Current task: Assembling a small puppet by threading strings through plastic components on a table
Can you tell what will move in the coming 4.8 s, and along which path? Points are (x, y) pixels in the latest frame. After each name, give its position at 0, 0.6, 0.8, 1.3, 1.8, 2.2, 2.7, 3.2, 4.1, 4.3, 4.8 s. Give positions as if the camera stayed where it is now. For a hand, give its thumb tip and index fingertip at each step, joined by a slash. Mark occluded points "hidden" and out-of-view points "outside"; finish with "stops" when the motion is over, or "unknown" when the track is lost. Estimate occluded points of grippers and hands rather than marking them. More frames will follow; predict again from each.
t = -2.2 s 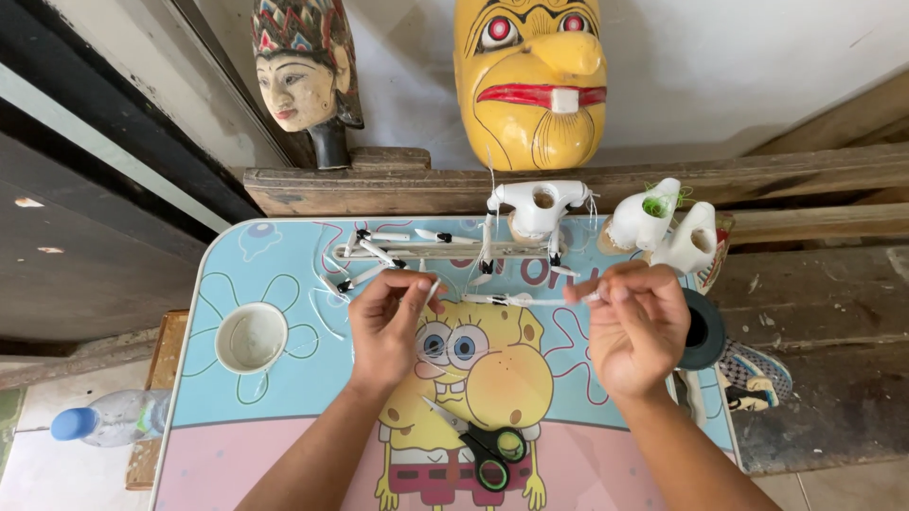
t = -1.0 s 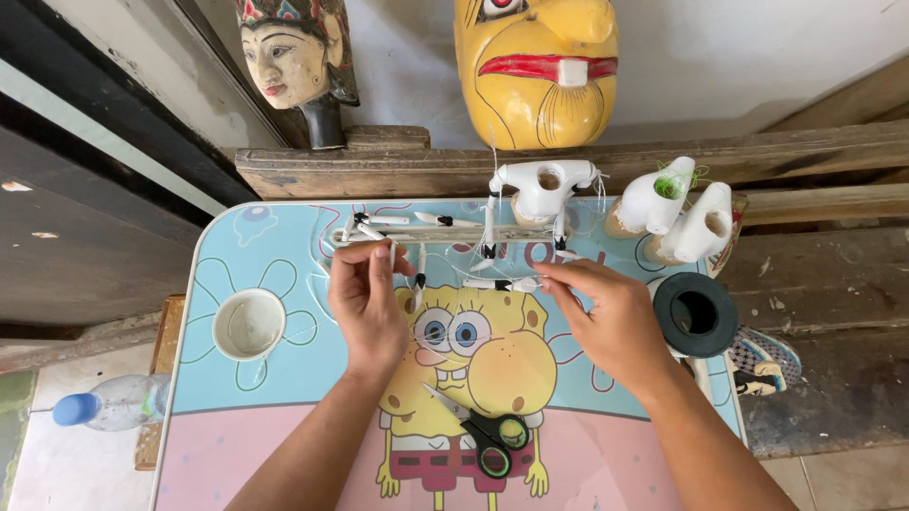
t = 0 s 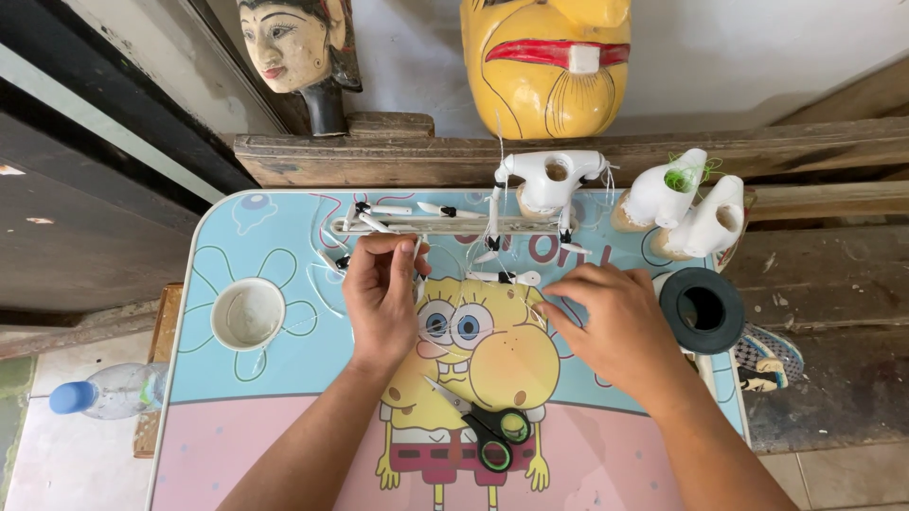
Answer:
white jointed puppet arm with black joint: (419, 271) (419, 272) (419, 272) (421, 273) (420, 272) (425, 269) (432, 264) (445, 259) (454, 272) (462, 285) (484, 286)
thin white string: (472, 265) (475, 267) (477, 268) (474, 269) (476, 268) (520, 264) (551, 242) (558, 250) (542, 285) (540, 289) (526, 291)
left hand: (403, 245)/(411, 242) (403, 245)/(412, 244) (401, 246)/(412, 244) (405, 245)/(413, 244) (402, 245)/(413, 243) (422, 247)/(431, 246) (423, 246)/(429, 244) (419, 244)/(426, 247) (437, 258)/(440, 262) (435, 261)/(441, 266) (452, 267)/(459, 274)
right hand: (550, 304)/(545, 294) (551, 300)/(543, 294) (545, 306)/(537, 302) (546, 314)/(547, 313) (543, 313)/(543, 316) (588, 277)/(582, 274) (637, 261)/(631, 256) (670, 256)/(663, 249) (622, 257)/(624, 256) (602, 265)/(601, 260) (500, 330)/(503, 280)

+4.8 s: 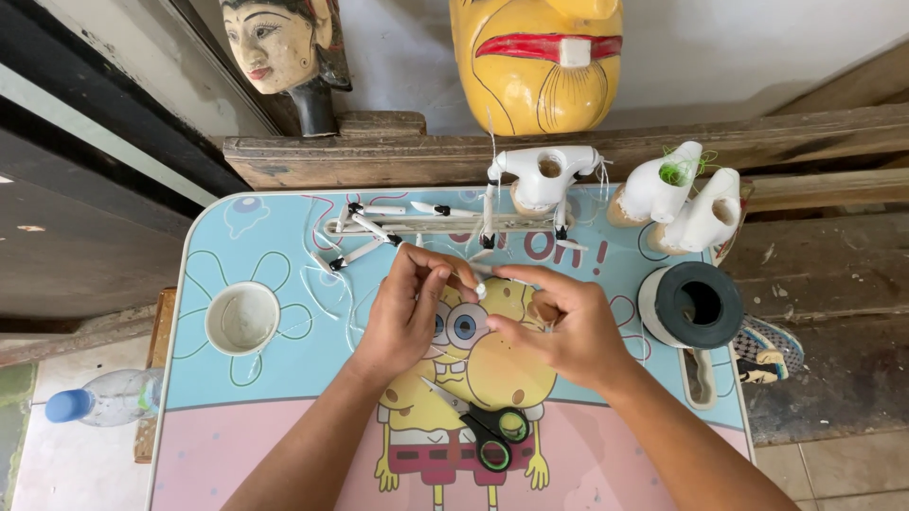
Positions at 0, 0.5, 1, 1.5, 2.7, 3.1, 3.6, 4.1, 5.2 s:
white jointed puppet arm with black joint: (477, 285) (489, 293) (503, 293) (512, 297) (541, 275) (551, 285) (564, 283) (564, 289) (569, 337)
white jointed puppet arm with black joint: (496, 273) (496, 273) (496, 273) (496, 273) (496, 273) (496, 273) (496, 273) (496, 273) (538, 303)
thin white string: (520, 290) hidden hidden hidden hidden hidden (579, 292) hidden (588, 301)
right hand: (494, 329)/(497, 279) (488, 301)/(484, 288) (500, 295)/(492, 287) (504, 291)/(502, 287) (539, 275)/(535, 268) (553, 277)/(551, 257) (564, 277)/(556, 252) (558, 285)/(551, 270) (559, 287)/(562, 271)

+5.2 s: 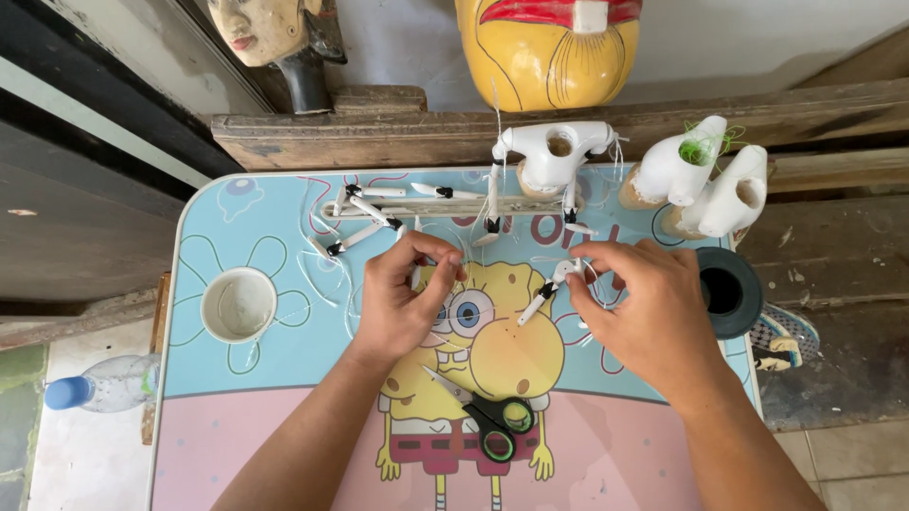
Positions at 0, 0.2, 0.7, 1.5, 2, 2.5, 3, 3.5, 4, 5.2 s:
white jointed puppet arm with black joint: (547, 291) (545, 291) (554, 299) (547, 302) (531, 309) (518, 295) (512, 271) (503, 276) (464, 272) (482, 277)
left hand: (457, 256)/(462, 259) (458, 257)/(463, 260) (493, 278)/(493, 275) (503, 294)/(502, 284) (503, 298)/(508, 277) (496, 295)/(510, 286) (482, 274)/(497, 262) (477, 285)/(503, 266) (472, 281)/(480, 265) (497, 291)/(491, 278)
right hand: (569, 274)/(573, 257) (570, 276)/(573, 262) (570, 276)/(568, 262) (553, 269)/(542, 269) (541, 285)/(532, 285) (552, 273)/(542, 276) (562, 270)/(557, 274) (553, 271)/(541, 277) (560, 261)/(557, 249) (519, 285)/(512, 285)

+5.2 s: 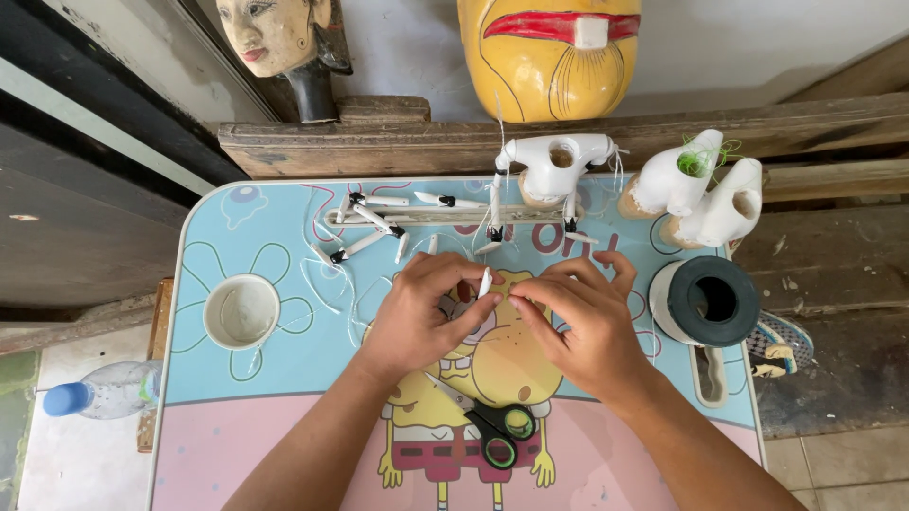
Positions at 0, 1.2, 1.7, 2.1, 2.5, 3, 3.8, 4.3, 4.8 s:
white jointed puppet arm with black joint: (484, 284) (480, 285) (491, 282) (500, 295) stops
left hand: (498, 298)/(492, 285) (496, 297)/(490, 293) (504, 304)/(497, 265) (513, 321)/(508, 276) stops

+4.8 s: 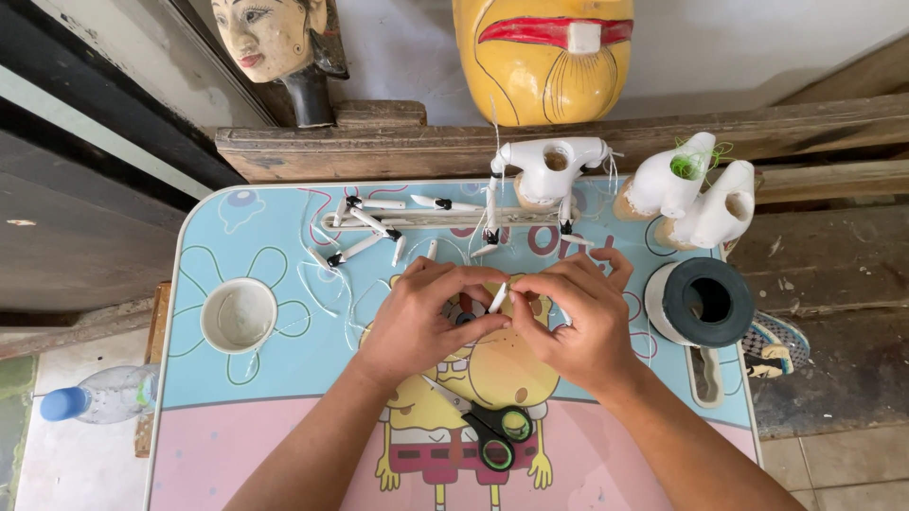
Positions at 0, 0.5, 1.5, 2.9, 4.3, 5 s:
left hand: (509, 321)/(504, 277) (509, 321)/(504, 277) (508, 322)/(506, 278) (507, 320)/(498, 277) (466, 279)/(470, 282) (438, 265)/(448, 272)
right hand: (519, 285)/(515, 291) (517, 283)/(514, 291) (519, 284)/(516, 294) (508, 294)/(508, 272) (513, 295)/(516, 281) (522, 289)/(526, 277)

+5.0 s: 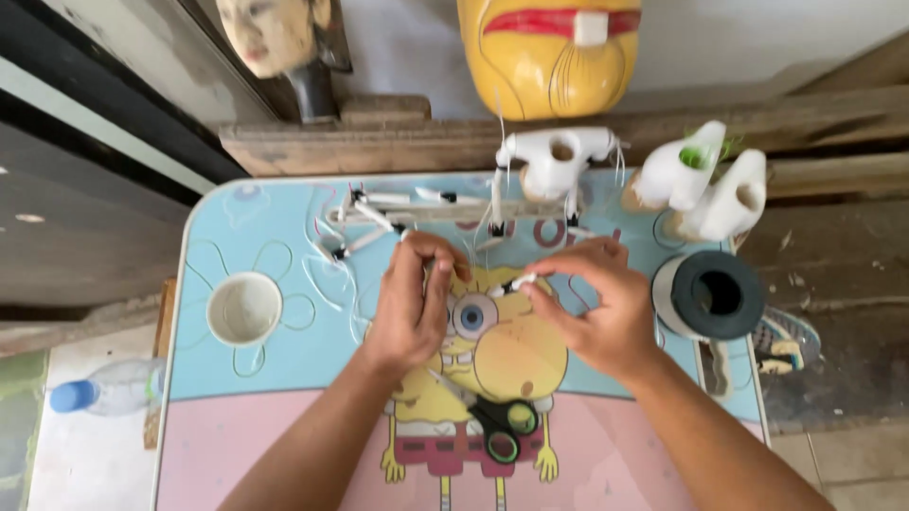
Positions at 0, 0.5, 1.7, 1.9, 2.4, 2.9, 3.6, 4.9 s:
white jointed puppet arm with black joint: (514, 285) (527, 280) (547, 278) (533, 284) (545, 279) (558, 275) (554, 284) (534, 310)
thin white string: hidden (510, 267) (529, 262) (521, 266) (523, 261) (531, 249) (562, 260) (512, 294)
left hand: (442, 258)/(452, 265) (424, 253)/(438, 261) (421, 246)/(438, 252) (415, 242)/(432, 248) (408, 245)/(423, 253) (413, 247)/(427, 254) (507, 299)/(504, 296) (480, 302)/(474, 309)
right hand: (527, 282)/(531, 269) (538, 274)/(541, 257) (552, 264)/(558, 260) (542, 276)/(547, 267) (549, 270)/(557, 258) (564, 256)/(569, 243) (563, 263)/(567, 249) (531, 283)/(516, 285)

